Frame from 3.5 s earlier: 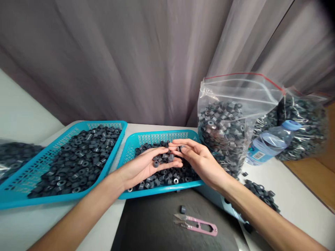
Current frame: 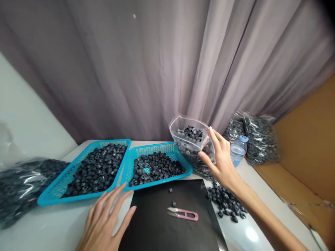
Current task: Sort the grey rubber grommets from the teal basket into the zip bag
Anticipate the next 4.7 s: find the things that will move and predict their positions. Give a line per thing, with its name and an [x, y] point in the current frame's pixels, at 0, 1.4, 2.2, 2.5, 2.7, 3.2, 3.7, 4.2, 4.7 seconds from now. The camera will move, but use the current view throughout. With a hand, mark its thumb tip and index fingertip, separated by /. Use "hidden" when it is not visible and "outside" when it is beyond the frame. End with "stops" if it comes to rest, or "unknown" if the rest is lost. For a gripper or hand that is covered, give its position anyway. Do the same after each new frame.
handful of grey rubber grommets: hidden [164, 169] [160, 167] [160, 168] [157, 168] [158, 166] [154, 167] [153, 169] [157, 173]
single grey rubber grommet: hidden hidden hidden hidden hidden [155, 214] [155, 214] [155, 214] [160, 179]
left hand: [135, 208]/[136, 191] [166, 177]/[164, 172] [160, 153]/[168, 160] [161, 156]/[166, 158] [160, 159]/[162, 157] [157, 160]/[160, 158] [158, 160]/[157, 159] [159, 159]/[159, 162] [164, 161]/[162, 166]
right hand: [202, 152]/[211, 128] [171, 171]/[171, 165] [158, 175]/[156, 159] [158, 174]/[156, 163] [163, 165]/[160, 161] [168, 163]/[167, 160] [164, 250]/[164, 225] outside [161, 185]/[162, 186]

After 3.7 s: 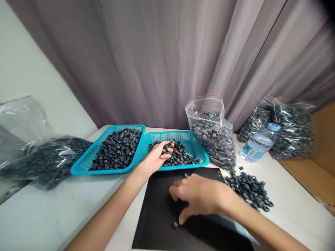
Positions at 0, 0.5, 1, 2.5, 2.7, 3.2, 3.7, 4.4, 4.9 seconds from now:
open clear zip bag of grommets: [212, 133] [212, 133] [212, 133] [212, 133] [212, 133] [212, 133] [212, 133] [226, 123] [220, 126]
handful of grey rubber grommets: [167, 149] [166, 150] [170, 153] [173, 149] [174, 148] [177, 152] [171, 147] [166, 148] [166, 144]
single grey rubber grommet: [175, 225] [175, 225] [175, 160] hidden hidden hidden hidden hidden hidden
left hand: [171, 142]/[171, 141] [171, 141]/[172, 144] [178, 143]/[175, 148] [182, 137]/[183, 140] [181, 137]/[182, 140] [188, 139]/[187, 145] [180, 137]/[178, 143] [177, 145]/[170, 150] [173, 143]/[169, 147]
right hand: [178, 222]/[177, 201] [172, 246]/[164, 233] [177, 163]/[177, 165] [192, 146]/[192, 132] [193, 146]/[193, 134] [202, 122]/[198, 108] [202, 133]/[215, 99] [241, 114]/[234, 112] [242, 115]/[230, 118]

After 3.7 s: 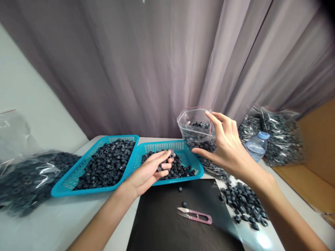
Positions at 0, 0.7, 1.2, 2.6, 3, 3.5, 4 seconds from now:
open clear zip bag of grommets: [202, 139] [221, 134] [216, 137] [218, 166] [219, 170] [216, 156] [214, 160]
handful of grey rubber grommets: [164, 162] [161, 162] [161, 156] [165, 145] [161, 146] [190, 155] [204, 175]
left hand: [174, 151]/[172, 157] [172, 158]/[165, 164] [168, 155]/[165, 160] [169, 146]/[166, 149] [167, 147]/[163, 150] [198, 149]/[192, 158] [210, 166]/[210, 167]
right hand: [196, 147]/[206, 113] [234, 125]/[227, 122] [235, 127]/[223, 129] [237, 158]/[225, 156] [236, 162]/[224, 157] [236, 144]/[221, 140] [228, 149]/[216, 145]

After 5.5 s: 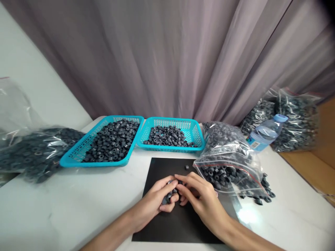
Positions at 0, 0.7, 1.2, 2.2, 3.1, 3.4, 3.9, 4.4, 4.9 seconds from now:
left hand: [182, 179]/[183, 185] [183, 178]/[184, 187] [180, 180]/[185, 184] [181, 183]/[181, 196] [178, 176]/[181, 186] [177, 176]/[182, 186] [177, 176]/[182, 184] [180, 180]/[183, 187] [181, 180]/[179, 193]
right hand: [181, 186]/[174, 179] [185, 191]/[184, 177] [195, 191]/[191, 190] [195, 200]/[185, 194] [189, 205]/[185, 194] [190, 206]/[189, 190] [200, 201]/[188, 196] [192, 199]/[190, 200] [190, 195]/[185, 183]

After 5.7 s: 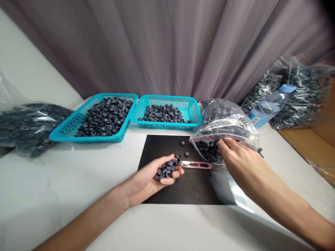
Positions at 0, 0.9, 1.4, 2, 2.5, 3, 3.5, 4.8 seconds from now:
handful of grey rubber grommets: [167, 169] [167, 172] [166, 171] [165, 171] [164, 171] [157, 165] [153, 158] [165, 169]
left hand: [175, 157]/[180, 164] [168, 157]/[177, 156] [163, 157]/[177, 152] [164, 153]/[178, 152] [164, 154]/[179, 154] [161, 150]/[165, 156] [161, 147]/[159, 154] [172, 155]/[173, 167]
right hand: [235, 156]/[220, 153] [181, 190]/[172, 180] [186, 189]/[172, 179] [187, 202]/[170, 185] [185, 194]/[180, 192] [179, 173]/[172, 161] [178, 173]/[170, 161] [185, 169]/[175, 153]

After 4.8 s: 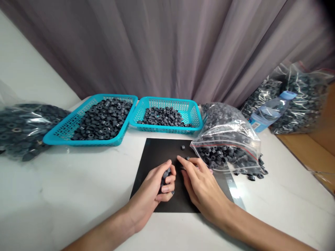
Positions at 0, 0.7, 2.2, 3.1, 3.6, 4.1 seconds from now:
handful of grey rubber grommets: [166, 176] [169, 180] [174, 186] [176, 191] [173, 195] [154, 164]
left hand: [174, 161]/[175, 174] [174, 163]/[177, 174] [184, 171]/[186, 180] [186, 175]/[189, 185] [188, 177]/[189, 183] [166, 149]/[161, 160]
right hand: [187, 175]/[177, 159] [179, 179]/[176, 180] [188, 173]/[188, 182] [190, 179]/[188, 183] [185, 194]/[181, 187] [178, 170]/[171, 167]

